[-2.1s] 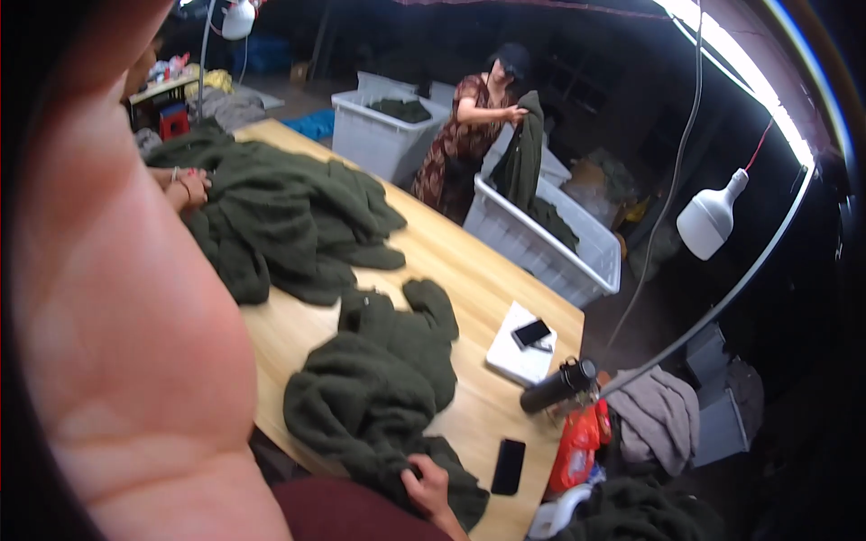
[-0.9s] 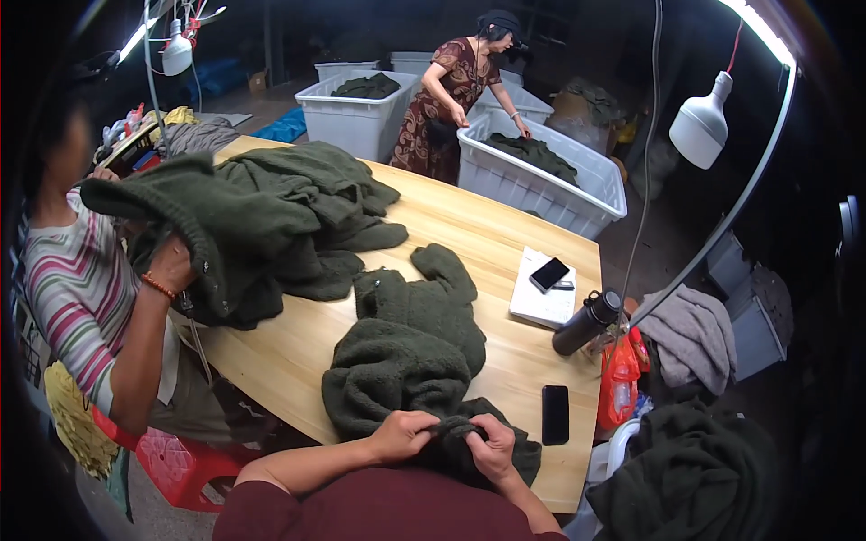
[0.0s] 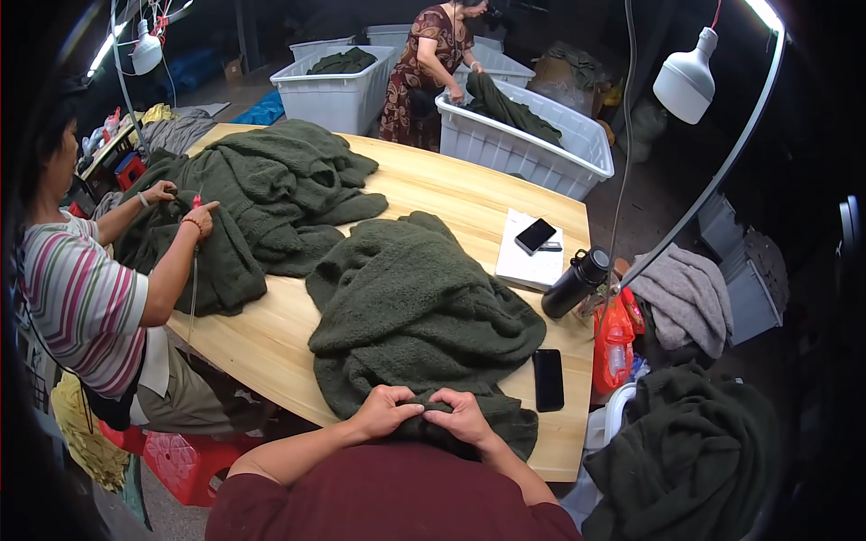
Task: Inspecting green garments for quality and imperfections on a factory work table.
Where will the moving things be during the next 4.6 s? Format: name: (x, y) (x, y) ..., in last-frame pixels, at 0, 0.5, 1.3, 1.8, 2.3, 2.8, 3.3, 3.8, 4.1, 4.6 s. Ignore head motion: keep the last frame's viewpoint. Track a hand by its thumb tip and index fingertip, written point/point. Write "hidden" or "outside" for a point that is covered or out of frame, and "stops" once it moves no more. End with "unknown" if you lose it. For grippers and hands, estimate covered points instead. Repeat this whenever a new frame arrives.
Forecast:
left hand: (420, 407)/(418, 408) (419, 411)/(417, 410) (417, 418)/(413, 417) (414, 389)/(416, 391) (416, 408)/(414, 408) (410, 394)/(412, 396) (411, 395)/(409, 396) (419, 402)/(417, 401) (419, 406)/(414, 405) (417, 410)/(417, 408)
right hand: (424, 419)/(426, 402) (427, 412)/(429, 395) (425, 414)/(430, 396) (439, 399)/(443, 380) (446, 393)/(453, 379) (437, 397)/(463, 357) (419, 402)/(416, 401) (426, 400)/(426, 396) (425, 408)/(424, 407) (435, 412)/(431, 407)

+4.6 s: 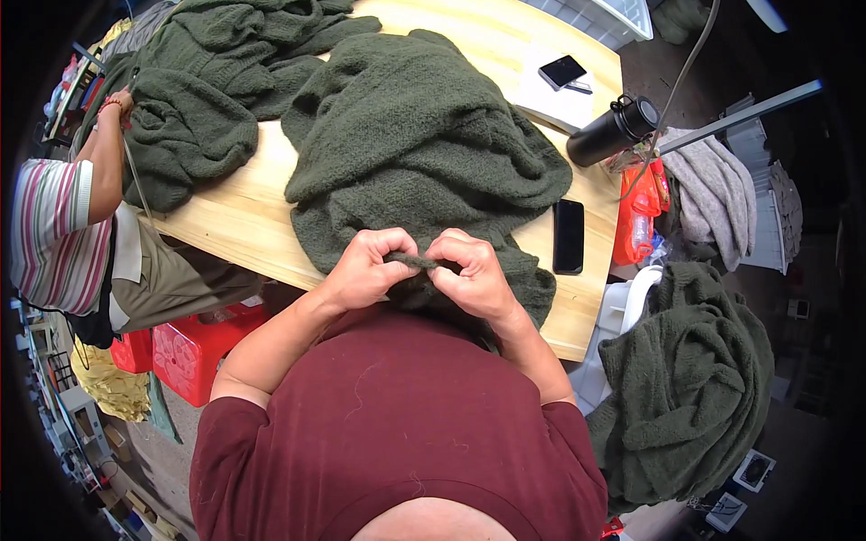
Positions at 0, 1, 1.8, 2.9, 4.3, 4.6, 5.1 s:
left hand: (415, 268)/(416, 265) (388, 237)/(394, 228) (395, 228)/(401, 219) (418, 256)/(426, 246) (420, 250)/(416, 245) (423, 243)/(421, 247) (425, 257)/(423, 261)
right hand: (438, 270)/(433, 264) (450, 288)/(447, 274) (495, 284)/(492, 274) (435, 260)/(440, 249) (428, 253)/(422, 251) (431, 254)/(426, 256) (434, 256)/(431, 259)

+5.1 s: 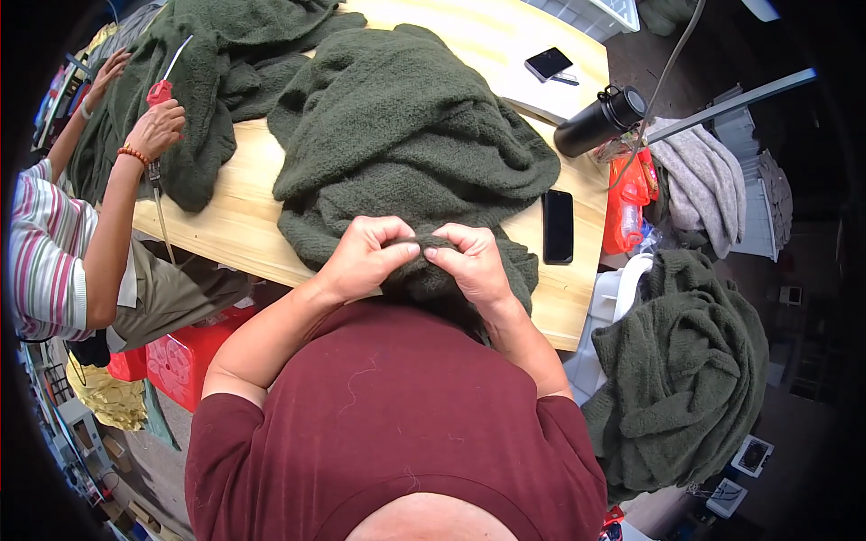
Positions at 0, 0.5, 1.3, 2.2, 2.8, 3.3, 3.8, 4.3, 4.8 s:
left hand: (416, 251)/(414, 255) (404, 233)/(408, 236) (351, 204)/(359, 204) (424, 252)/(426, 256) (419, 246)/(421, 241) (406, 251)/(414, 241) (400, 245)/(411, 238) (389, 227)/(389, 223) (401, 240)/(399, 240)
right hand: (425, 250)/(422, 253) (430, 266)/(430, 253) (453, 294)/(447, 283) (439, 274)/(430, 267) (439, 255)/(431, 243) (431, 256)/(424, 243) (431, 250)/(426, 242) (469, 224)/(468, 201) (411, 249)/(408, 242)

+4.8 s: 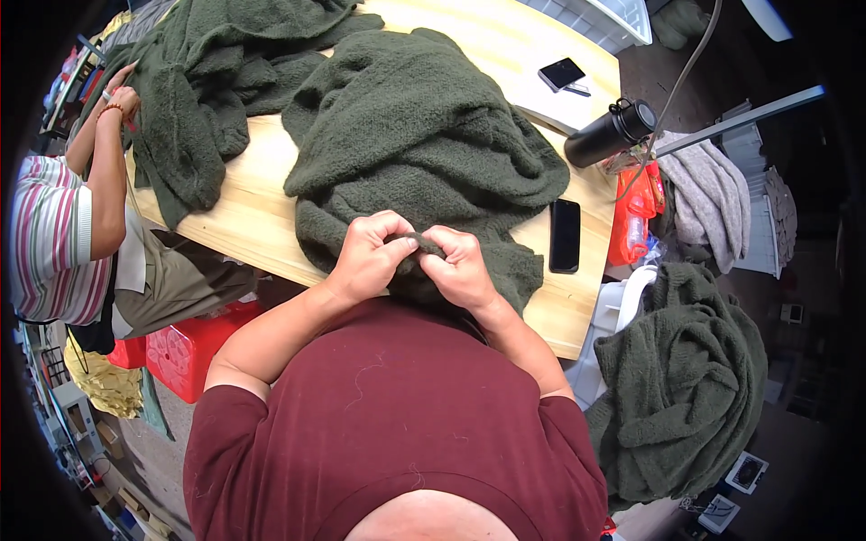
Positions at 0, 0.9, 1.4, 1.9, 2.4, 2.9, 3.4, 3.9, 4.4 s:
left hand: (412, 241)/(410, 241) (391, 222)/(395, 221) (439, 246)/(443, 250) (424, 242)/(429, 242) (419, 254)/(425, 245) (412, 249)/(419, 244) (414, 245)/(417, 242) (411, 248)/(417, 240) (404, 245)/(410, 242)
right hand: (422, 251)/(419, 244) (479, 272)/(475, 259) (466, 270)/(462, 261) (440, 262)/(439, 254) (447, 257)/(438, 249) (440, 257)/(443, 257) (445, 246)/(443, 239) (442, 253)/(444, 251) (440, 260)/(438, 254)

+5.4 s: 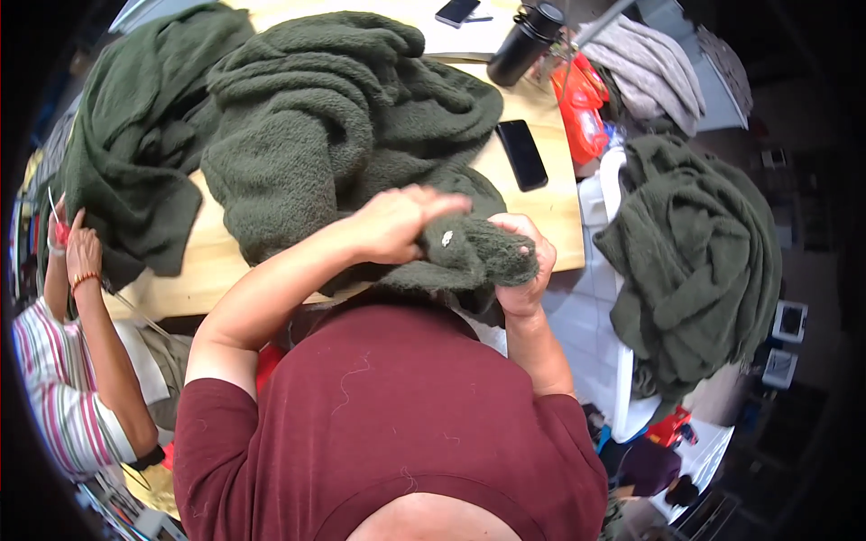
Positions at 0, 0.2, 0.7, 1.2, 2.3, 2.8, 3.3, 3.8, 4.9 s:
dark green knit cardigan: (453, 250) (439, 195) (629, 254) (716, 292) (688, 236) stops
dark green knit cardigan: (304, 122) (304, 122) (304, 122) (304, 122) (304, 122) (304, 122) (305, 134) (328, 155) (223, 121)
left hand: (418, 243)/(450, 205) (452, 106)/(484, 92) unknown
right hand: (523, 244)/(491, 223) (501, 263)/(507, 249) (513, 299)/(511, 295) (526, 336)/(526, 340) (498, 284)/(500, 276) (335, 222)/(322, 224) (400, 143)/(401, 92) (419, 176)/(419, 173) (718, 220)/(719, 196)

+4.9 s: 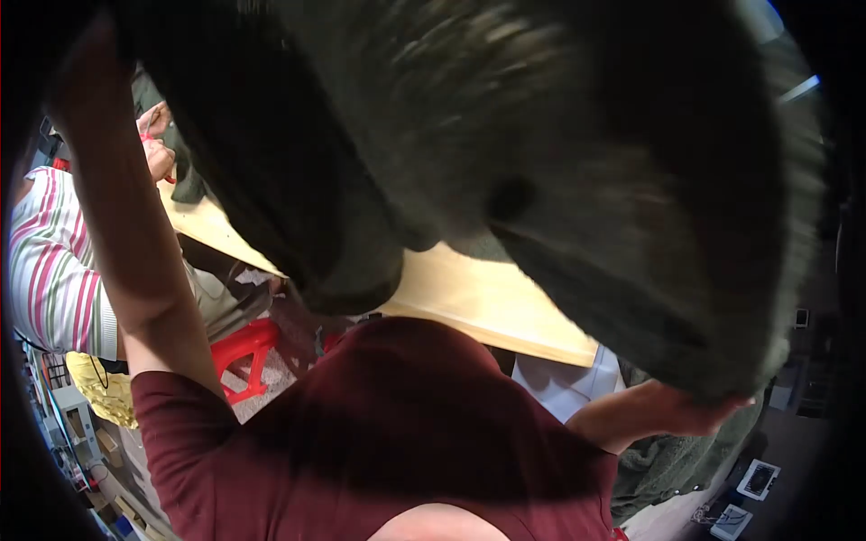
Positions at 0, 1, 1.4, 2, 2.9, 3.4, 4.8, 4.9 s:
dark green knit cardigan: (474, 149) (435, 237) (442, 237) (407, 219) (414, 221) (409, 222) (418, 227) (408, 232)
left hand: (112, 48)/(117, 36) (412, 231)/(411, 223) (421, 243)/(418, 241) (467, 254)/(464, 252) (452, 257)/(452, 257) (457, 261)/(458, 264) (456, 263)/(452, 260) (453, 260)/(450, 255)
right hand: (720, 354)/(727, 336) (539, 241)/(543, 230) (549, 263)/(549, 243) (476, 273)/(467, 268) (463, 278)/(454, 263) (463, 281)/(457, 269) (470, 252)/(462, 246) (468, 250)/(460, 243)

